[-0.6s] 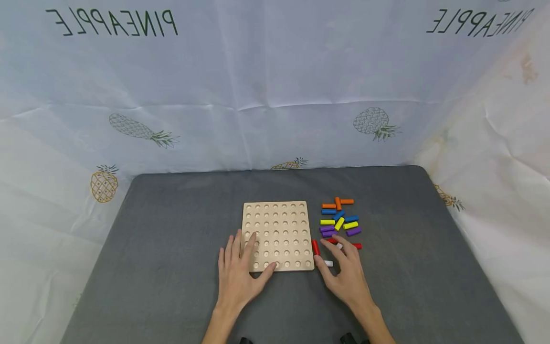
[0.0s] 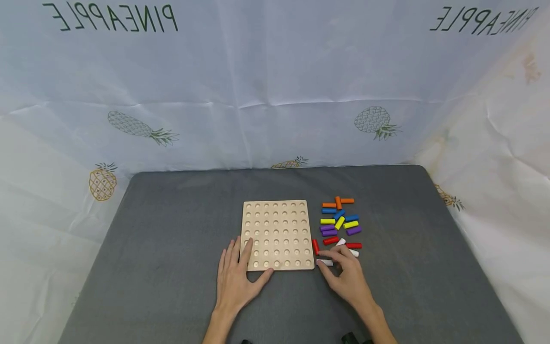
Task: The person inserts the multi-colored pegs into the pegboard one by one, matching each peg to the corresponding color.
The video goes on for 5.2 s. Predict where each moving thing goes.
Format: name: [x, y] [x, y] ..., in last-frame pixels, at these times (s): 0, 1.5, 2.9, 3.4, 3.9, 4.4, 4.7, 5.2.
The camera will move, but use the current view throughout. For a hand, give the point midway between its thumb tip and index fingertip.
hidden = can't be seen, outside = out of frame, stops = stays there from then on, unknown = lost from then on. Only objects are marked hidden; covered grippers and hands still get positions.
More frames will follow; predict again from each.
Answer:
white wooden peg: [326, 263] [324, 260] [302, 223] [295, 206] [288, 202] stops
right hand: [320, 264] [320, 267] [299, 227] [292, 209] [286, 203] stops

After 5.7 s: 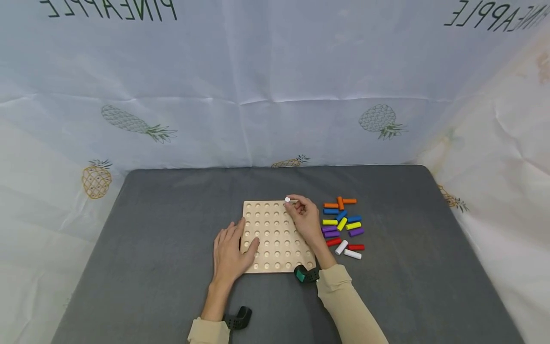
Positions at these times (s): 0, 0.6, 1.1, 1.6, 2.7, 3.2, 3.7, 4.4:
right hand: [286, 203] [284, 202] [283, 201] [283, 203] [288, 205] [297, 223] [316, 237] [339, 254]

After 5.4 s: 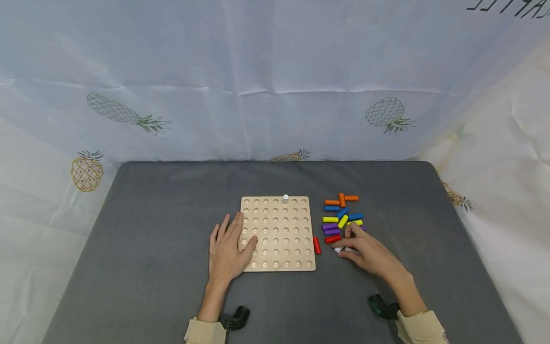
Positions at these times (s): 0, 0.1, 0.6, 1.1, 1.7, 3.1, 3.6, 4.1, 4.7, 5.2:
white wooden peg: [339, 249] [339, 248] [335, 240] [324, 229] [311, 215] [296, 195] stops
right hand: [338, 256] [338, 255] [334, 245] [323, 234] [310, 220] [295, 197] [295, 199] [293, 200] [294, 199] [298, 201]

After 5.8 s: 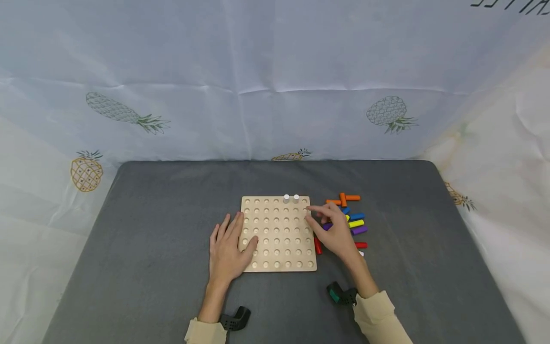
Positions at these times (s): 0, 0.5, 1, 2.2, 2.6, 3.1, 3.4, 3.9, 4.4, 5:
white wooden peg: [361, 253] [361, 253] [361, 253] [352, 251] [352, 250] [345, 241] [339, 236] [326, 226] [317, 216] [307, 202]
right hand: [307, 217] [321, 236] [343, 253] [348, 256] [348, 255] [345, 247] [339, 242] [326, 231] [317, 220] [306, 206]

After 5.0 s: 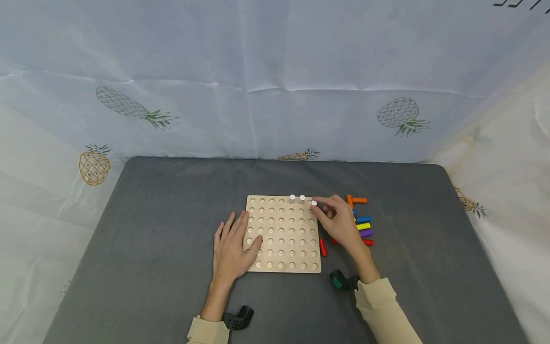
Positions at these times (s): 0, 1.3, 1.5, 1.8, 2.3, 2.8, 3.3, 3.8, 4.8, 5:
right hand: [313, 207] [310, 201] [310, 201] [311, 201] [314, 214] [318, 233] [323, 245] [326, 248] [325, 246] [325, 242]

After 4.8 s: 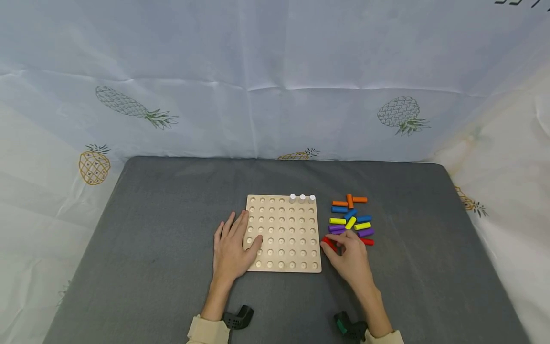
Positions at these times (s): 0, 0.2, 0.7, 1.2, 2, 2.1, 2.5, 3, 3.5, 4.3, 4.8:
red wooden peg: [329, 242] [329, 238] [324, 225] [317, 217] [303, 208] [301, 209] [295, 209] stops
right hand: [325, 246] [325, 242] [321, 230] [315, 223] [301, 212] [299, 212] [293, 211] [291, 211] [290, 210] [290, 210] [294, 216]

